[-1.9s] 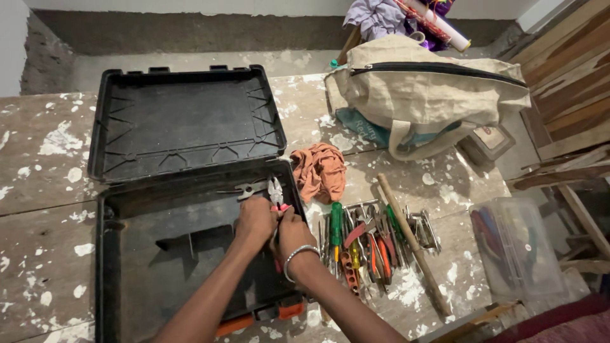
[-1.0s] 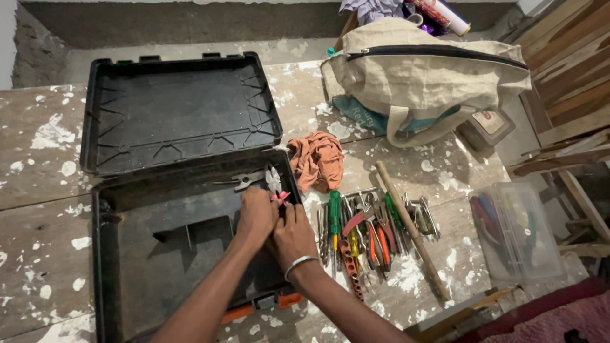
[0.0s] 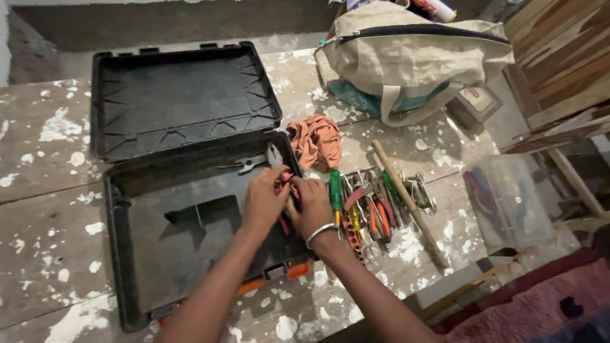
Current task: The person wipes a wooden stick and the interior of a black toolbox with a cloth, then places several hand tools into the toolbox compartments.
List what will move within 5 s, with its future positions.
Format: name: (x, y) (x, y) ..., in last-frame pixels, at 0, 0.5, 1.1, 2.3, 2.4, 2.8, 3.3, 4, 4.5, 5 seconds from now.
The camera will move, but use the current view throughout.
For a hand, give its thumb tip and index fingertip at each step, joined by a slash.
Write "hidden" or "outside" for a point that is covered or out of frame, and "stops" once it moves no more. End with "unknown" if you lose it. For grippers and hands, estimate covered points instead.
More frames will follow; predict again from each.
silver open-end wrench: hidden hidden hidden (407, 165) (397, 162) (319, 162) (246, 177) (238, 166) (243, 163) (252, 162)
left hand: (287, 184)/(285, 168) (342, 186)/(344, 171) (423, 199)/(425, 186) (418, 168)/(410, 153) (402, 158)/(392, 143) (305, 163)/(302, 152) (226, 183)/(220, 178) (221, 169)/(216, 161) (232, 168)/(227, 160) (240, 169)/(235, 165)
right hand: (289, 200)/(292, 181) (340, 198)/(346, 178) (427, 201)/(434, 193) (432, 179)/(427, 176) (422, 175)/(415, 173) (340, 168)/(339, 157) (265, 173)/(267, 170) (255, 162)/(250, 151) (257, 161)/(259, 150) (260, 160)/(258, 139)

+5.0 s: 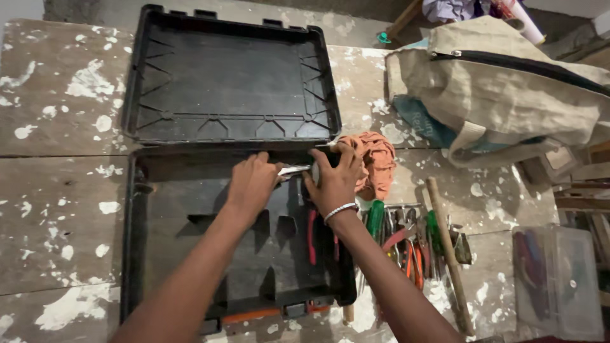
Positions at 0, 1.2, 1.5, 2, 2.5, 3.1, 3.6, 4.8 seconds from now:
small metal clamp tool: (459, 244) (459, 244) (459, 244) (459, 244) (463, 249) (460, 246) (476, 243) (466, 228)
left hand: (282, 176)/(276, 170) (399, 208)/(398, 195) (450, 239)/(453, 227) (482, 248)/(486, 240) (463, 235)/(464, 235) (455, 236)/(456, 234) (490, 237)/(478, 231) (461, 213)/(455, 211)
right hand: (308, 175)/(313, 152) (410, 211)/(417, 201) (458, 239)/(468, 232) (470, 265)/(487, 255) (470, 259)/(479, 253) (472, 257)/(477, 252) (487, 257)/(495, 250) (481, 251)/(505, 239)

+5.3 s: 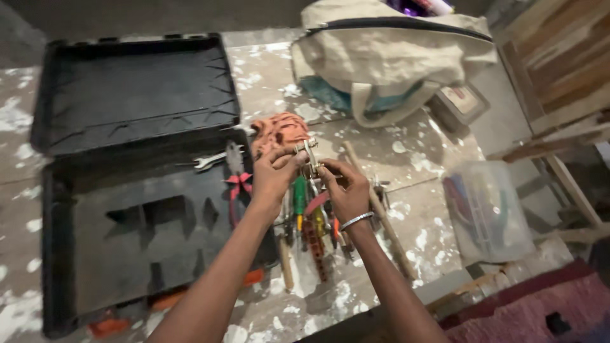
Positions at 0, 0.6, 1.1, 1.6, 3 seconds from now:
small metal clamp tool: (310, 157) (204, 156) (202, 167) (213, 171) (217, 173)
left hand: (301, 156)/(299, 150) (207, 165)/(198, 147) (203, 177)/(192, 156) (207, 170)/(206, 155) (214, 171)/(211, 162)
right hand: (320, 170)/(321, 162) (213, 172)/(215, 163) (207, 184)/(207, 165) (212, 191)/(213, 166) (220, 192)/(219, 173)

